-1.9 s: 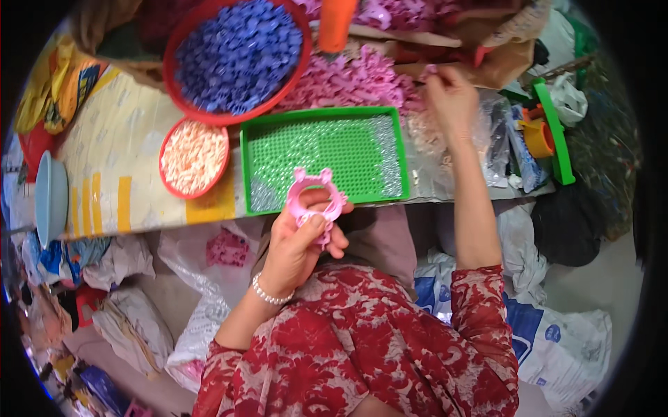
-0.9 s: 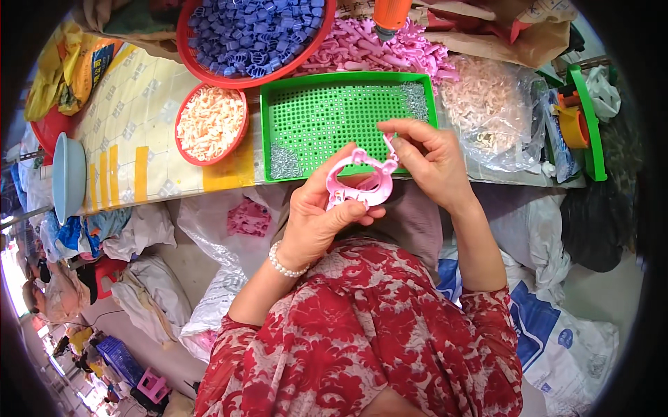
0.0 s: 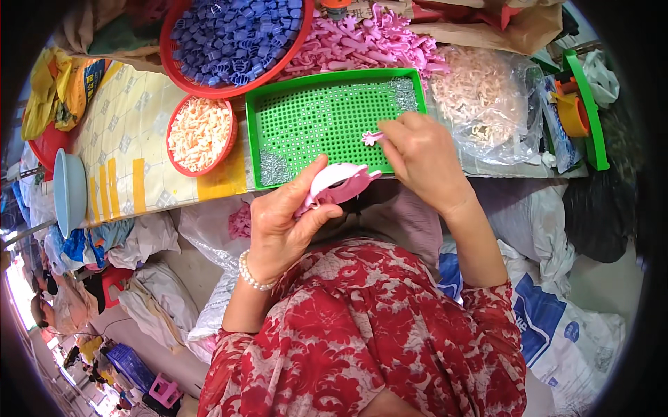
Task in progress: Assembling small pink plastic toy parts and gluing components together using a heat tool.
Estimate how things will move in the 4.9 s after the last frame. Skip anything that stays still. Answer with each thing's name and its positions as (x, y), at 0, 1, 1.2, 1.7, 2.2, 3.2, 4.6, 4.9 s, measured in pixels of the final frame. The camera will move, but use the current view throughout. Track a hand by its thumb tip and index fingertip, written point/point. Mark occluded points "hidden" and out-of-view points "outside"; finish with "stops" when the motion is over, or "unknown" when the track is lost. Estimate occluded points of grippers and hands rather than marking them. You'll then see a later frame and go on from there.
pink animal-shaped toy shell: (337, 187) (298, 200) (282, 198) (274, 224) (286, 224) (310, 218) (351, 184) (354, 181)
small pink toy limb piece: (372, 138) (363, 127) (364, 118) (351, 185) (339, 202) (349, 192) hidden hidden
left hand: (341, 214)/(320, 155) (281, 208)/(296, 143) (267, 209)/(292, 147) (232, 205)/(282, 185) (289, 179)/(329, 239) (271, 207)/(325, 159) (339, 194)/(339, 156) (342, 194)/(340, 158)
right hand: (391, 138)/(391, 131) (377, 130)/(384, 130) (381, 123)/(386, 126) (348, 193)/(341, 178) (339, 218)/(340, 201) (348, 214)/(356, 208) (377, 187)/(380, 182) (375, 182)/(379, 183)

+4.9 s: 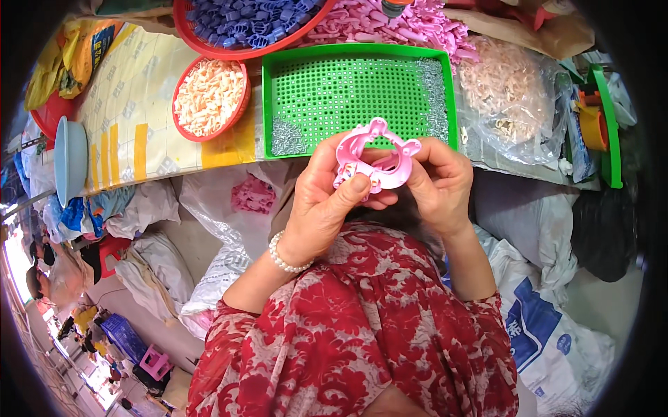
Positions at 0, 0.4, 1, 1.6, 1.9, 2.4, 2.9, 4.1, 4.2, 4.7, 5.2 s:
pink animal-shaped toy shell: (374, 160) (367, 148) (364, 150) (357, 152) (353, 149) (336, 161) (318, 134) (318, 88) (321, 86) (326, 85) (328, 85)
orange electric screwdriver: (396, 5) (396, 5) (396, 5) (396, 5) (396, 5) (396, 5) outside (482, 2) (485, 2) (478, 13) (482, 21)
left hand: (362, 171)/(361, 133) (356, 160)/(361, 136) (368, 181)/(364, 135) (359, 179)/(359, 145) (357, 172)/(358, 147) (343, 184)/(342, 147) (326, 154)/(324, 134) (330, 106)/(328, 92) (332, 103)/(330, 89) (336, 102)/(336, 88) (337, 101)/(338, 89)
right hand: (396, 162)/(399, 164) (391, 165)/(394, 155) (394, 147)/(391, 150) (382, 154)/(386, 155) (380, 148)/(383, 149) (403, 122)/(406, 112) outside (443, 8)/outside (448, 8)/outside (471, 12)/(433, 4) (477, 22)/(436, 9)

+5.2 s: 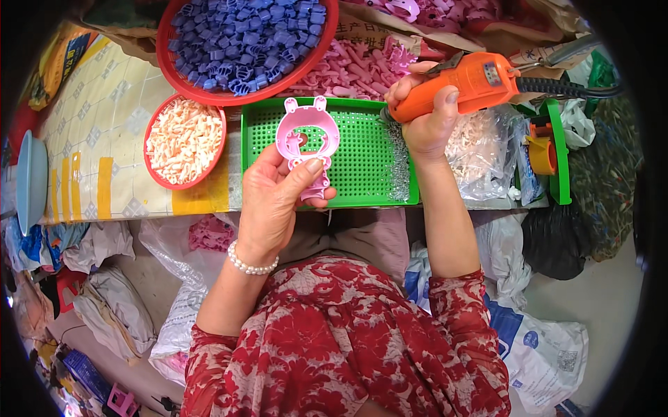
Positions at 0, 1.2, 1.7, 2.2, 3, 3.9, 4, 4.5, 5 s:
pink animal-shaped toy shell: (308, 141) (319, 140) (320, 140) (314, 139) (319, 135) (325, 137) (326, 136) (329, 138) (332, 137)
orange electric screwdriver: (457, 88) (474, 162) (464, 153) (448, 143) (445, 73) (444, 75) (443, 74) (486, 95) (470, 161)
left hand: (318, 159)/(316, 144) (324, 159)/(326, 142) (326, 160)/(326, 140) (323, 156)/(324, 140) (322, 161)/(319, 142) (323, 165)/(322, 142) (323, 164)/(321, 143) (327, 162)/(328, 145) (331, 162)/(334, 148)
right hand: (454, 90)/(413, 67) (536, 227)/(419, 82) (519, 206)/(386, 91) (453, 179)/(348, 94) (430, 70)/(403, 60) (427, 71)/(402, 60) (428, 71)/(403, 60) (490, 96)/(420, 53) (520, 206)/(390, 80)

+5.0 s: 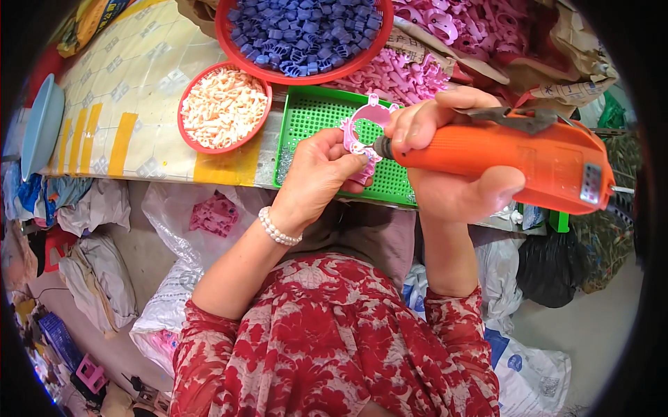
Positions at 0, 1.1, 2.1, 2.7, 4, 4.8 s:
pink animal-shaped toy shell: (368, 132) (363, 128) (208, 215) hidden hidden hidden
orange electric screwdriver: (506, 154) (487, 160) (511, 72) (485, 60) hidden (426, 54)
bunch of small silver screws: (425, 167) (425, 167) (425, 167) (425, 167) (421, 174) (416, 183)
left hand: (365, 155)/(368, 144) (371, 149)/(373, 142) (205, 235)/(190, 216) (320, 144)/(326, 108) (352, 126)/(351, 93) (274, 146)/(270, 131)
right hand: (537, 198)/(447, 87) (496, 170)/(410, 94) (496, 57)/(472, 50) (441, 66)/(454, 61) (438, 170)/(427, 156) (428, 182)/(422, 174)

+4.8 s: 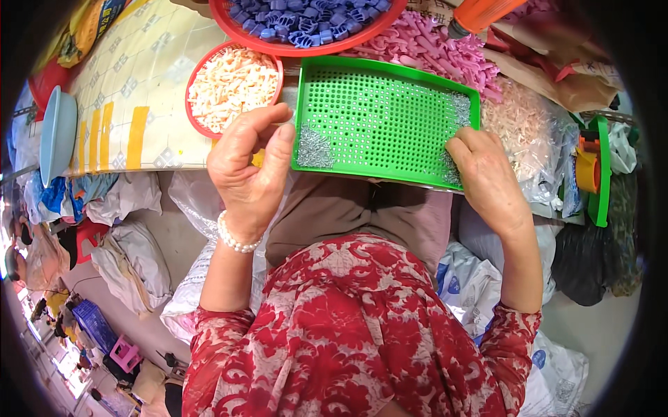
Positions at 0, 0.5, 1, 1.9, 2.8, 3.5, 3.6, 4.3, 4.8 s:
bunch of small silver screws: (453, 162) (444, 167) (450, 166) (440, 171) (453, 169) (452, 167) (452, 166) (451, 163) (452, 154)
left hand: (289, 127)/(283, 111) (314, 136)/(308, 120) (297, 146)/(285, 118) (298, 145)/(293, 116) (298, 147)/(294, 119) stops
right hand: (466, 161)/(460, 152) (459, 165)/(457, 160) (473, 145)/(480, 138) (459, 183)/(445, 170) (467, 180)/(460, 168) (437, 149)/(453, 109) (445, 173)/(454, 137) (443, 144)/(456, 113) (459, 133)/(459, 123)

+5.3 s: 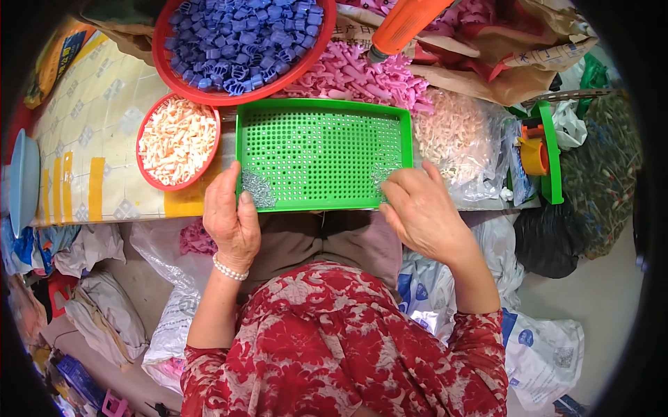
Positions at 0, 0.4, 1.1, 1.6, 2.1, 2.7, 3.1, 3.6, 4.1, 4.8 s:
bunch of small silver screws: (383, 177) (378, 174) (384, 189) (383, 190) (379, 177) (378, 191) (382, 191) (382, 191) hidden hidden
right hand: (393, 211)/(390, 189) (374, 174)/(383, 143) (371, 158)/(384, 123) (373, 160)/(388, 133) (376, 190)/(389, 167) (377, 209)/(382, 175) (373, 211)/(382, 158) (386, 220)/(390, 170) (392, 209)/(383, 181) (405, 191)/(411, 166)

